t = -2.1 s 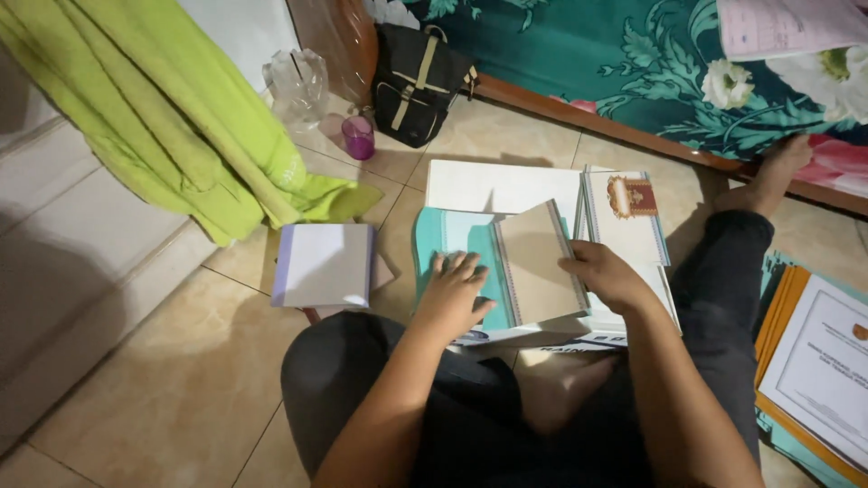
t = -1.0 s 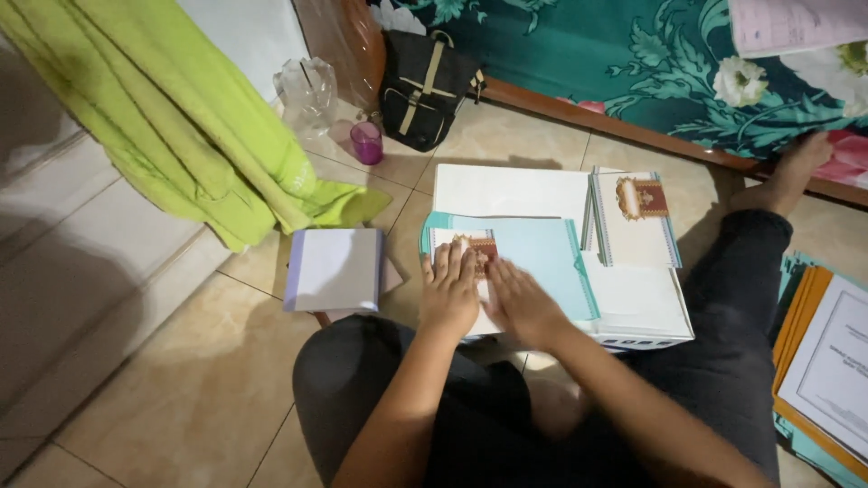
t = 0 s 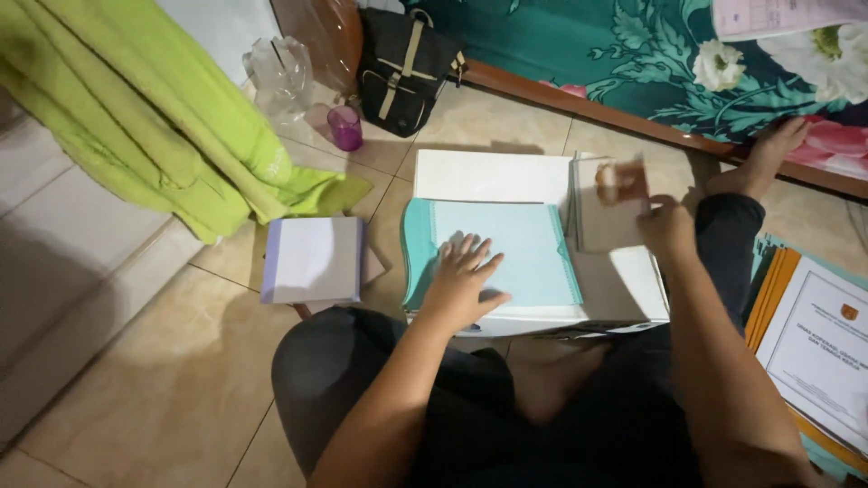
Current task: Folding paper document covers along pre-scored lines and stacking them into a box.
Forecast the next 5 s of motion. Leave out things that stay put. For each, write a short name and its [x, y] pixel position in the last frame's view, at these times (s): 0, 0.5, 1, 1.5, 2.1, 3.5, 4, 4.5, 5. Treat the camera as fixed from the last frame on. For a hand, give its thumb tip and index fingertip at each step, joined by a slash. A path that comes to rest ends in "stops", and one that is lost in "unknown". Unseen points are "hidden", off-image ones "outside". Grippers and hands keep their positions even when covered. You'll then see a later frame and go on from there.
teal and cream paper cover: [494, 253] [486, 254] [475, 256] [462, 261] [458, 261] [537, 232] [494, 252] [480, 242] [493, 253]
left hand: [508, 297]/[502, 258] [508, 297]/[502, 262] [506, 299]/[499, 264] [445, 249]/[451, 224] [471, 271]/[466, 245] [498, 254]/[452, 223] [504, 258]/[471, 233] [469, 257]/[470, 240] [510, 289]/[499, 253]
right hand: [644, 217]/[648, 204] [551, 277]/[574, 254] [537, 288]/[560, 252] [486, 318]/[492, 278] [474, 248]/[481, 215] [586, 242]/[589, 216] [518, 270]/[526, 242] [514, 270]/[516, 238] [515, 268]/[514, 235]

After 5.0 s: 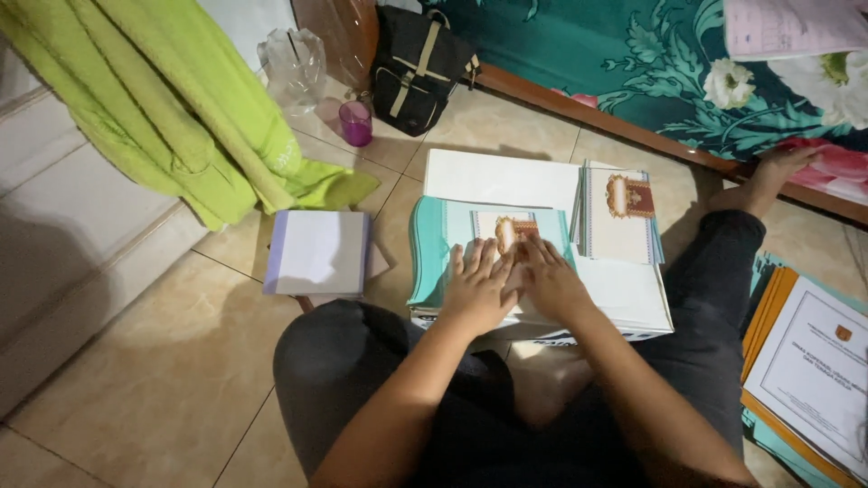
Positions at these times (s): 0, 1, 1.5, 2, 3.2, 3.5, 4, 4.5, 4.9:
teal and cream paper cover: [507, 253] [621, 210] [619, 218] stops
teal and cream paper cover: [461, 233] [461, 233] [498, 254] [489, 254] [466, 260] [465, 258] [469, 257] [457, 250] [436, 259]
left hand: [519, 292]/[509, 256] [527, 292]/[523, 253] [528, 304]/[516, 260] [507, 270]/[507, 262] [469, 267]/[471, 223] [490, 269]/[476, 241] [528, 312]/[502, 256] [483, 288]/[486, 263] [457, 244]/[467, 217]
right hand: [523, 273]/[524, 240] [642, 233]/[666, 216] [585, 265]/[599, 264] [531, 275]/[524, 258] [513, 269]/[517, 261] [515, 254]/[510, 264] [518, 264]/[524, 254] [519, 253]/[499, 257] [472, 305]/[479, 270]

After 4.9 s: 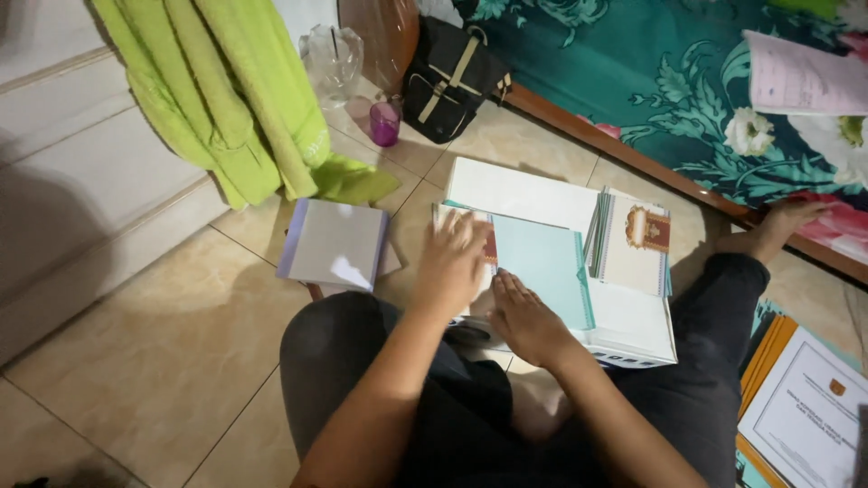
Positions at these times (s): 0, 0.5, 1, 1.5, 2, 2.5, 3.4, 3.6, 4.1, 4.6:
teal and cream paper cover: [465, 260] [468, 267] [474, 265] [512, 241] [638, 240] [649, 247] stops
teal and cream paper cover: [529, 268] [529, 268] [529, 268] [529, 268] [529, 268] [529, 268] [529, 268] [529, 268] [512, 267] [512, 271]
left hand: [480, 251]/[493, 225] [475, 272]/[478, 247] [452, 250]/[432, 233] [486, 244]/[475, 234] [516, 286]/[520, 273] [506, 283]/[514, 275] [514, 289]/[516, 273] [513, 287]/[517, 272] [530, 317]/[528, 287] [526, 320]/[524, 287]
right hand: [487, 312]/[497, 279] [483, 259]/[489, 227] [495, 306]/[497, 294] [530, 273]/[543, 238] [648, 269]/[664, 257] [783, 199]/[828, 204] [813, 182]/[837, 206] [740, 194]/[826, 181] [564, 313]/[589, 295] [566, 307]/[580, 279]

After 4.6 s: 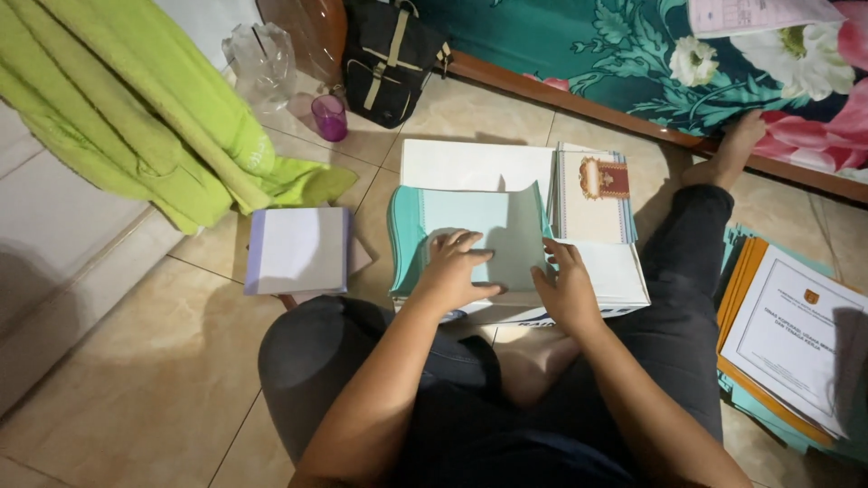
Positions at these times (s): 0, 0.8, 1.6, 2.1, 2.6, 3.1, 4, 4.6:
teal and cream paper cover: [475, 244] [450, 239] [452, 242] [449, 240] [501, 240] [444, 243] [433, 243] [466, 222]
left hand: [498, 289]/[492, 257] [468, 259]/[470, 232] [453, 253]/[458, 226] [478, 292]/[466, 248] [473, 272]/[473, 241] [423, 275]/[418, 252] [429, 244]/[422, 212] [432, 230]/[421, 223]
right hand: [534, 270]/[545, 240] [477, 272]/[481, 248] [489, 254]/[500, 250] [496, 250]/[487, 248] [542, 242]/[539, 228] [463, 290]/[459, 255] [465, 302]/[465, 257] [497, 268]/[499, 245]

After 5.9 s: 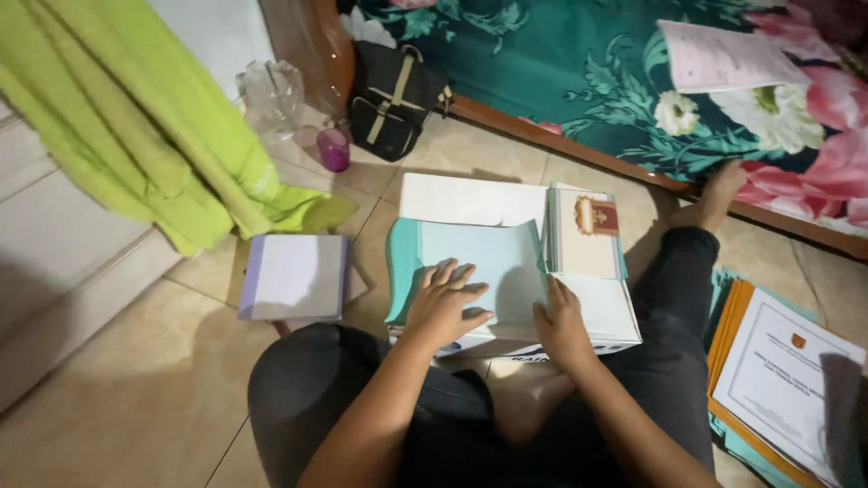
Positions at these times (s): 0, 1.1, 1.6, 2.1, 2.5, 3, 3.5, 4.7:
teal and cream paper cover: [472, 271] [444, 267] [444, 265] [445, 268] [447, 270] [450, 274] [448, 264] [495, 274]
left hand: [490, 315]/[487, 290] [459, 294]/[458, 279] [462, 290]/[455, 266] [458, 289]/[449, 263] [454, 293]/[448, 268] [464, 296]/[456, 272] [474, 329]/[462, 277] [506, 315]/[494, 300]
right hand: [536, 308]/[547, 277] [468, 271]/[467, 247] [484, 302]/[475, 276] [471, 281]/[468, 253] [486, 300]/[486, 282] [495, 275]/[484, 275] [501, 268]/[486, 277] [511, 280]/[518, 288]

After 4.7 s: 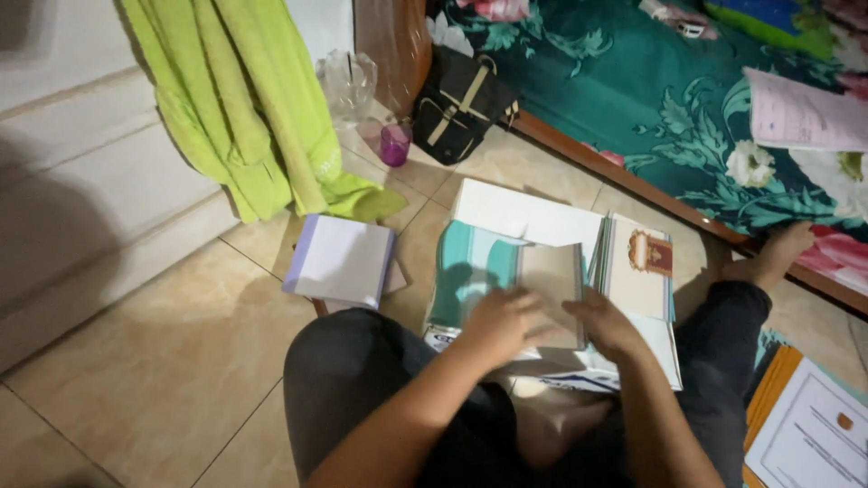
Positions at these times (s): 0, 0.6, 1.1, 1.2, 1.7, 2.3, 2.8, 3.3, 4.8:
teal and cream paper cover: [540, 294] [497, 281] [477, 288] [478, 286] [483, 283] [494, 274] [607, 266] [647, 271] [649, 277]
teal and cream paper cover: [468, 264] [468, 264] [468, 264] [468, 264] [468, 264] [468, 264] [468, 264] [468, 264] [493, 288]
left hand: [552, 336]/[541, 319] [474, 296]/[452, 253] [496, 293]/[490, 266] [491, 291]/[489, 264] [503, 326]/[499, 281] [495, 319]/[505, 291] [546, 343]/[560, 287] [547, 337]/[542, 298] [499, 301]/[500, 281]
right hand: [556, 303]/[560, 313] [496, 327]/[506, 296] [497, 292]/[501, 264] [499, 273]/[505, 245] [509, 317]/[515, 288] [544, 287]/[531, 279] [627, 294]/[628, 284] [659, 291]/[687, 283] [512, 290]/[519, 261]

